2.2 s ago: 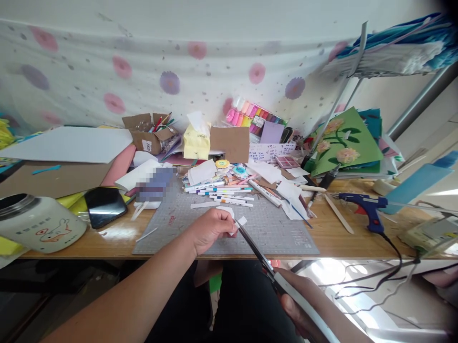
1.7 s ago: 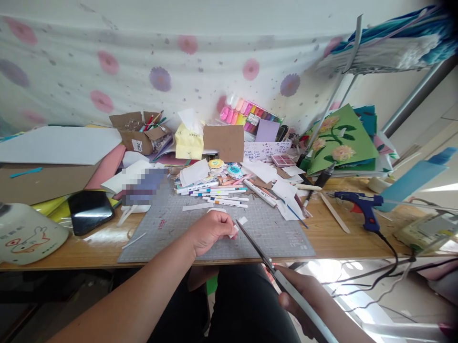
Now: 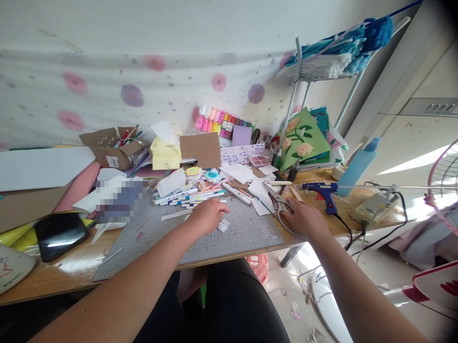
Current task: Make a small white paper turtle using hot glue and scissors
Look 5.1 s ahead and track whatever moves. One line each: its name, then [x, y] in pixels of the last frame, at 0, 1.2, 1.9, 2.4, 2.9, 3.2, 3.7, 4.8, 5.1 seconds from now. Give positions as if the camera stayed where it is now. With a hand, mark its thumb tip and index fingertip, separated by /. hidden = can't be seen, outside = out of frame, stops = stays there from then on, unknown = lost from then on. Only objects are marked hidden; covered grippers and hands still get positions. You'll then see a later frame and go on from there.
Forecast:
blue hot glue gun: [324, 191] [324, 191] [324, 191] [324, 191] [324, 191] [324, 191] [324, 191] [329, 183] [241, 199]
round white paper turtle shell: hidden [191, 223] [187, 220] [194, 196] [184, 192] [189, 198] [188, 197] [186, 193] [182, 194]
small white paper turtle leg: hidden hidden hidden [225, 214] [191, 185] [197, 197] [199, 194] hidden hidden
left hand: [223, 213]/[231, 215] [191, 225]/[191, 213] [187, 226]/[194, 215] [201, 202]/[197, 197] [195, 199]/[197, 197] [195, 208]/[196, 198] [196, 207]/[199, 199] [192, 199]/[191, 191] [193, 202]/[194, 197]
right hand: [282, 210]/[286, 202] [240, 229]/[237, 226] [236, 221]/[232, 222] [230, 213]/[227, 216] [194, 180]/[196, 183] [200, 193]/[200, 194] [201, 192]/[202, 193] [320, 187]/[326, 190] [233, 213]/[234, 209]

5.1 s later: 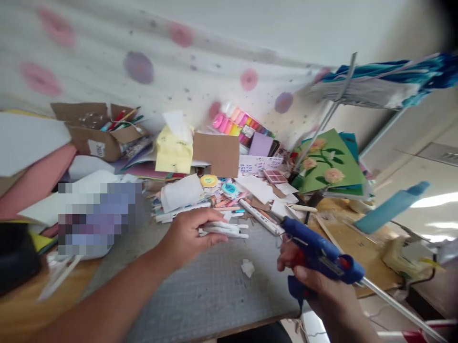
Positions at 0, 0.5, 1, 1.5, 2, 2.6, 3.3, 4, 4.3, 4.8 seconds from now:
blue hot glue gun: [320, 255] [288, 262] [291, 267] [272, 276] [367, 226] [337, 241] stops
round white paper turtle shell: [218, 229] [216, 236] [218, 234] [218, 228] [218, 225] [230, 244] [226, 244] stops
small white paper turtle leg: hidden hidden hidden hidden hidden [238, 231] [239, 249] [235, 251] stops
left hand: [228, 238]/[225, 227] [229, 249]/[229, 235] [228, 242]/[227, 231] [226, 232]/[219, 231] [225, 230]/[222, 220] [234, 253]/[238, 241] [237, 254]/[240, 246] [236, 252]/[238, 245] [237, 251]/[237, 244] [234, 247]/[236, 241]
right hand: [297, 270]/[289, 258] [265, 284]/[267, 283] [268, 280]/[270, 285] [269, 267]/[268, 273] [347, 222]/[354, 234] [334, 263]/[332, 263] [254, 255]/[243, 258] [248, 251]/[236, 258] [249, 252]/[239, 258] [260, 267]/[252, 242]

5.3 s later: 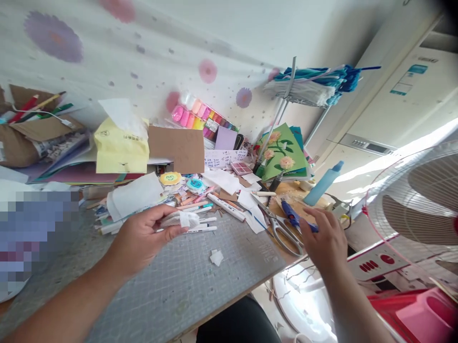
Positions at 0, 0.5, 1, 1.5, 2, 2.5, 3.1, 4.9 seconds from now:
blue hot glue gun: [293, 215] [295, 215] [287, 205] [290, 205] [292, 209] stops
round white paper turtle shell: [179, 220] [179, 219] [179, 219] [180, 224] [181, 227] [180, 227] [185, 237] [169, 235]
flat wooden craft stick: hidden hidden hidden hidden [311, 209] [237, 224] [250, 220] [232, 259]
small white paper turtle leg: [185, 220] [184, 219] [184, 218] [189, 222] [190, 228] [188, 228] [198, 241] hidden
left hand: [186, 226]/[183, 217] [186, 225]/[181, 218] [187, 224]/[182, 218] [191, 229]/[188, 224] [191, 230]/[192, 224] [189, 231]/[191, 222] [198, 244]/[199, 237] [184, 221]/[184, 220]
right hand: [302, 218]/[303, 210] [308, 227]/[301, 214] [293, 213]/[293, 211] [293, 216]/[297, 215] [310, 206]/[310, 206] [238, 215]/[238, 223] [222, 231]/[218, 227] [216, 249]/[209, 242]

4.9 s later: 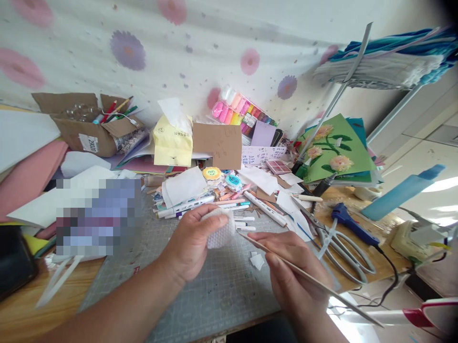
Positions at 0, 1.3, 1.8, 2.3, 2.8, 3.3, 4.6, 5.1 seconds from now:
round white paper turtle shell: [220, 230] [230, 232] [230, 239] [231, 229] [228, 214] [223, 207] [265, 297] [260, 273]
flat wooden craft stick: [309, 278] [340, 229] [275, 216] [267, 226] [273, 216] [277, 223] stops
small white paper turtle leg: hidden hidden hidden hidden hidden hidden [299, 305] [289, 278]
left hand: [234, 218]/[233, 216] [241, 234]/[239, 228] [242, 238]/[239, 238] [239, 221]/[238, 219] [233, 216]/[232, 208] [230, 209]/[227, 202] [265, 303]/[268, 291] [255, 268]/[260, 261]
right hand: [270, 254]/[264, 246] [312, 223]/[310, 227] [243, 229]/[252, 237] [237, 238]/[244, 238] [276, 226]/[273, 215] [263, 261]/[254, 265] [302, 322]/[292, 321] [353, 228]/[352, 216]

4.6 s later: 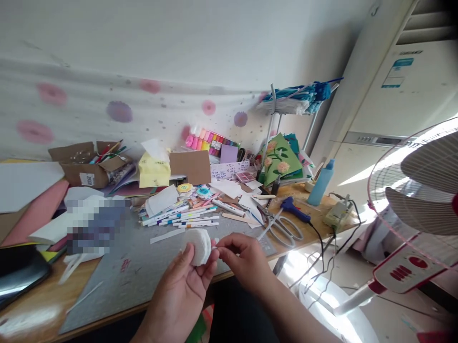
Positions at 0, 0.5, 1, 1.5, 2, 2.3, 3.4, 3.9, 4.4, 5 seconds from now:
blue hot glue gun: [293, 208] [290, 208] [301, 207] [229, 233] [215, 247] [214, 250] [218, 264] [270, 231] [300, 212] [300, 212]
round white paper turtle shell: [198, 246] [199, 236] [186, 235] [172, 236] [166, 237] [168, 237] [164, 236] [167, 236] [176, 234] [178, 251]
small white paper turtle leg: [215, 246] [216, 237] [203, 233] [192, 235] [182, 236] [181, 238] [180, 247] [182, 235] [192, 235] [191, 261]
left hand: [199, 249]/[200, 242] [196, 234]/[199, 230] [185, 233]/[185, 231] [171, 233]/[175, 229] [164, 235]/[169, 232] [166, 235]/[170, 232] [159, 232]/[158, 228] [166, 232]/[165, 227] [173, 233]/[178, 230] [175, 242]/[176, 241]
right hand: [214, 251]/[212, 255] [290, 214]/[293, 206] [292, 215]/[289, 205] [227, 243]/[212, 251] [204, 263]/[201, 272] [202, 266]/[203, 271] [202, 287]/[208, 278] unknown

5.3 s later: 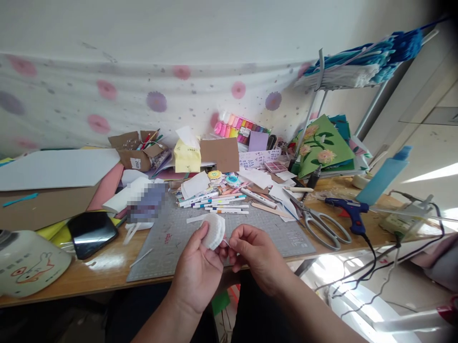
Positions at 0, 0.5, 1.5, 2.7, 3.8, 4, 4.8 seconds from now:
round white paper turtle shell: [213, 231] [211, 227] [215, 227] [214, 227] [202, 222] [201, 222] [211, 227]
flat wooden craft stick: [269, 210] [269, 210] [269, 210] [269, 210] [267, 209] [266, 209] [277, 234]
small white paper turtle leg: [227, 243] [225, 242] [223, 237] [223, 235] [217, 229] [217, 228] [225, 239]
left hand: [210, 225]/[214, 225] [206, 224]/[213, 223] [210, 225]/[213, 220] [211, 224]/[212, 221] [203, 222]/[202, 223] [202, 224]/[201, 223] [211, 224]/[211, 225]
right hand: [227, 238]/[233, 245] [223, 244]/[228, 241] [231, 242]/[221, 239] [239, 244]/[224, 235] [256, 215]/[250, 211] [283, 214]/[275, 211] [248, 236]/[250, 238]

